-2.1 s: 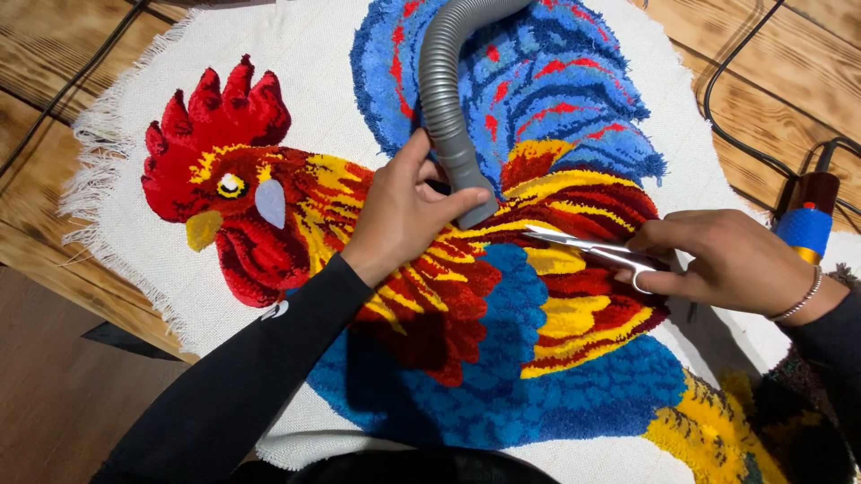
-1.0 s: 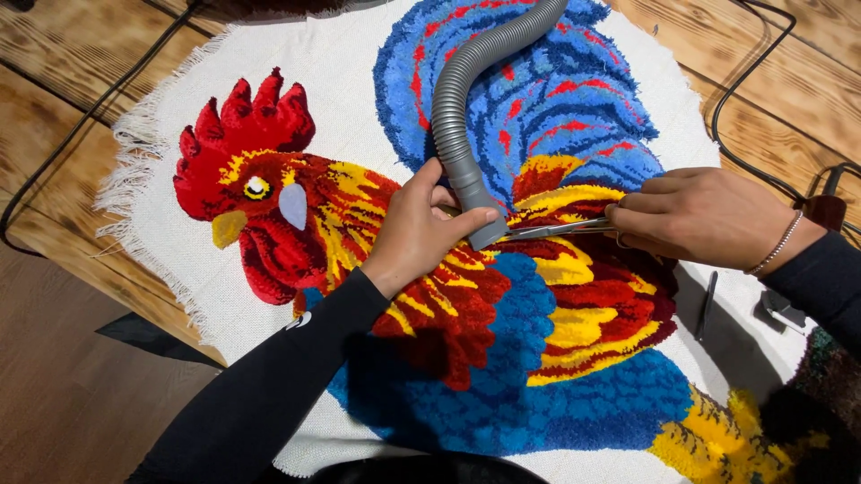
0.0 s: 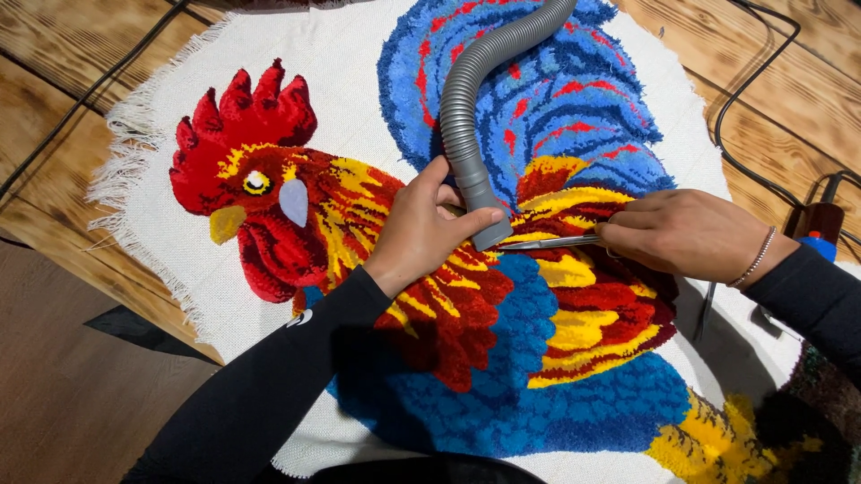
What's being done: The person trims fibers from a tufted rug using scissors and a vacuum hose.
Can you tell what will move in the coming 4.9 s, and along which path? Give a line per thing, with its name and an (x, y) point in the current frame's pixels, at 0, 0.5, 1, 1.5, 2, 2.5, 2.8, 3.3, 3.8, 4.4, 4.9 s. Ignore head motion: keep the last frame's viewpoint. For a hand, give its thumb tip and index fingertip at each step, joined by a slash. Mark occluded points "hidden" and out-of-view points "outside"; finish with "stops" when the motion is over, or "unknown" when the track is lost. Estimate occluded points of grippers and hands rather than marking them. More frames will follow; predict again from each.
metal scissors: (565, 242) (568, 247) (566, 257) (562, 259) (563, 265) (564, 268) (563, 266) (561, 268) stops
right hand: (624, 259)/(606, 239) (620, 266)/(607, 242) (617, 281)/(614, 256) (610, 287)/(603, 263) (607, 291)/(607, 270) (604, 297)/(603, 273) (605, 295)/(602, 276) (603, 297)/(597, 278) (602, 301)/(601, 286) (601, 301)/(598, 286) (594, 308)/(594, 285)

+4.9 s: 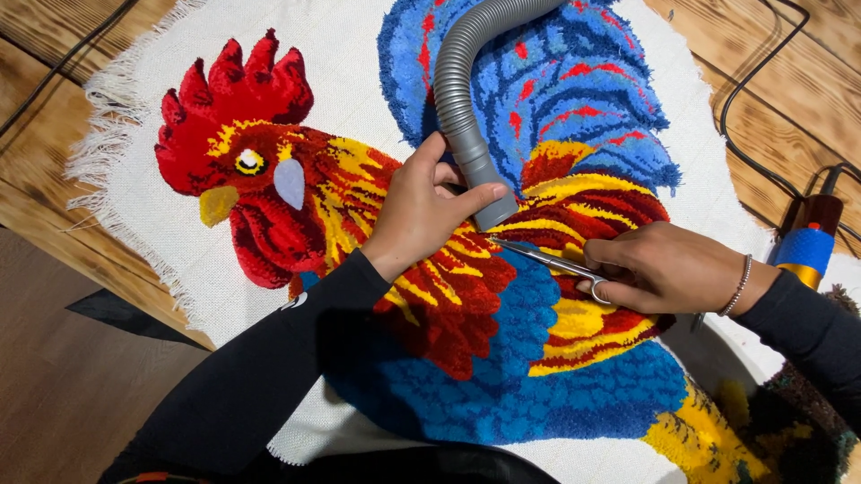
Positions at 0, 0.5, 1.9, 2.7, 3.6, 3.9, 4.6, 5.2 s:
metal scissors: (557, 262) (558, 264) (568, 265) (578, 249) (567, 247) (566, 242) (566, 255) (566, 255)
gray ribbed vacuum hose: (452, 81) (453, 81) (449, 83) (475, 82) (465, 79) stops
right hand: (593, 298)/(593, 275) (592, 301)/(595, 279) (599, 305)/(612, 275) (614, 284)/(618, 254) (601, 280)/(608, 253) (603, 275)/(600, 249) (606, 288)/(603, 260) (603, 291)/(601, 260)

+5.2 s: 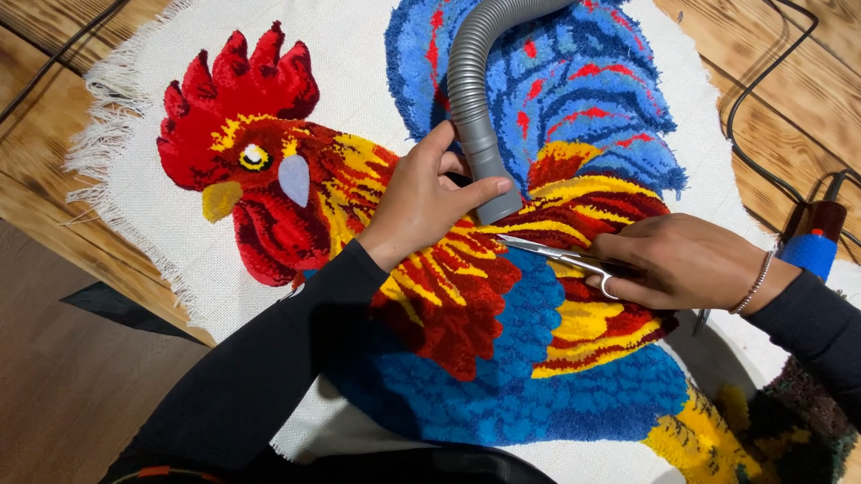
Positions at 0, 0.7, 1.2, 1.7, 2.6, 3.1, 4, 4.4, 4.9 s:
metal scissors: (565, 257) (560, 258) (602, 264) (607, 284) (580, 287) stops
gray ribbed vacuum hose: (467, 79) (468, 81) (503, 105) (503, 90) (507, 106) (502, 100) stops
left hand: (506, 186)/(488, 139) (506, 186)/(488, 140) (518, 216)/(507, 169) (522, 200)/(502, 158) (529, 209)/(517, 161) (528, 206)/(516, 156) stops
right hand: (602, 294)/(600, 263) (596, 297)/(593, 268) (632, 313)/(643, 280) (642, 326)/(645, 299) (606, 329)/(612, 304) (607, 329)/(613, 302) (606, 322)/(610, 303) (599, 329)/(609, 305) (607, 326)/(616, 303)

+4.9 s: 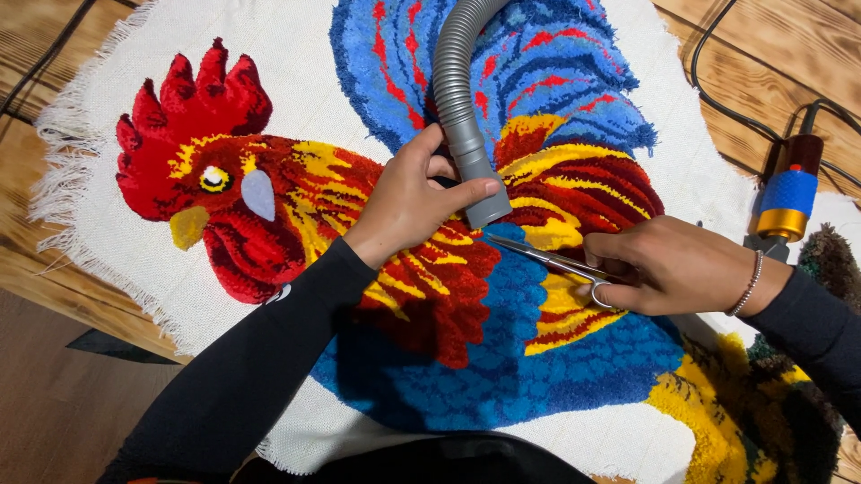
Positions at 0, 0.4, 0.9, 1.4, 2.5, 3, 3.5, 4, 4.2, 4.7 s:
right hand: (592, 300)/(598, 276) (595, 292)/(587, 265) (595, 290)/(592, 265) (594, 294)/(595, 265) (589, 297)/(587, 274) (581, 300)/(582, 278) (581, 303)/(580, 279) (577, 306)/(592, 281) (584, 300)/(588, 281) (582, 299)/(586, 285)

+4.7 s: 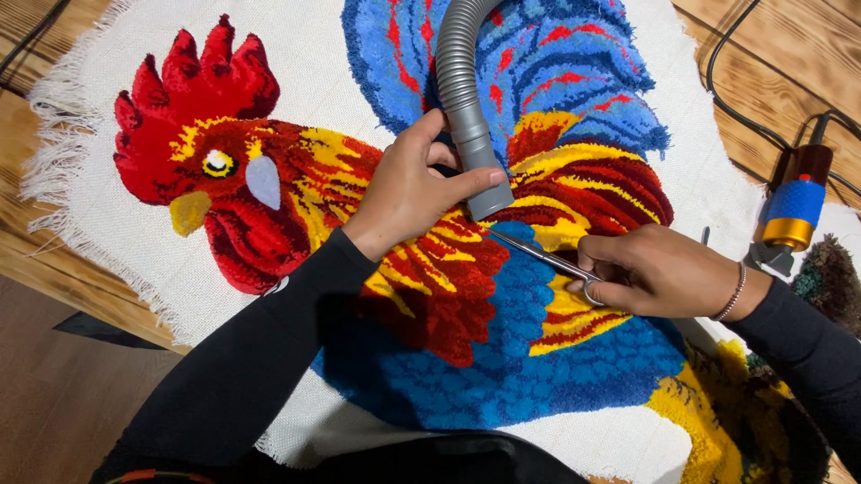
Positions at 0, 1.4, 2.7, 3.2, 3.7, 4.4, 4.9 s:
gray ribbed vacuum hose: (457, 94) (459, 93) (477, 93) (476, 94) (474, 96) stops
right hand: (586, 295)/(591, 281) (585, 291)/(587, 276) (599, 304)/(617, 290) (604, 300)/(618, 287) (606, 298)/(626, 283) (598, 298)/(616, 276) (600, 296)/(614, 275)

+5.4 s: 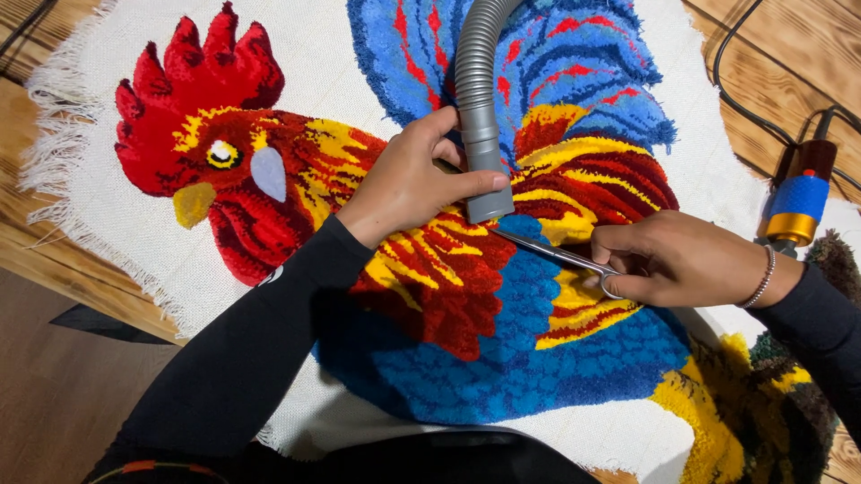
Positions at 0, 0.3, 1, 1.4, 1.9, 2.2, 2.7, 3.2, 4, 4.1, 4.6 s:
metal scissors: (565, 257) (564, 258) (564, 257) (617, 259) (607, 278) (596, 281) (584, 274) (557, 264) stops
gray ribbed vacuum hose: (475, 100) (473, 100) (474, 100) (500, 112) (484, 89) (489, 87) (478, 84) (483, 91) (479, 92) stops
left hand: (501, 180)/(482, 142) (500, 181)/(481, 145) (499, 181)/(482, 144) (510, 217)/(499, 165) (494, 179)/(477, 141) (495, 191)/(483, 146) (491, 179)/(471, 138) (505, 185)/(487, 147) (502, 181)/(485, 144) stops
right hand: (601, 291)/(606, 272) (595, 296)/(610, 275) (603, 293)/(605, 271) (655, 304)/(679, 287) (651, 321)/(668, 300) (621, 333)/(649, 307) (611, 321)/(637, 296) (587, 310)/(619, 284) (599, 301)/(605, 287) (585, 310)/(604, 283) (594, 303)/(599, 283)

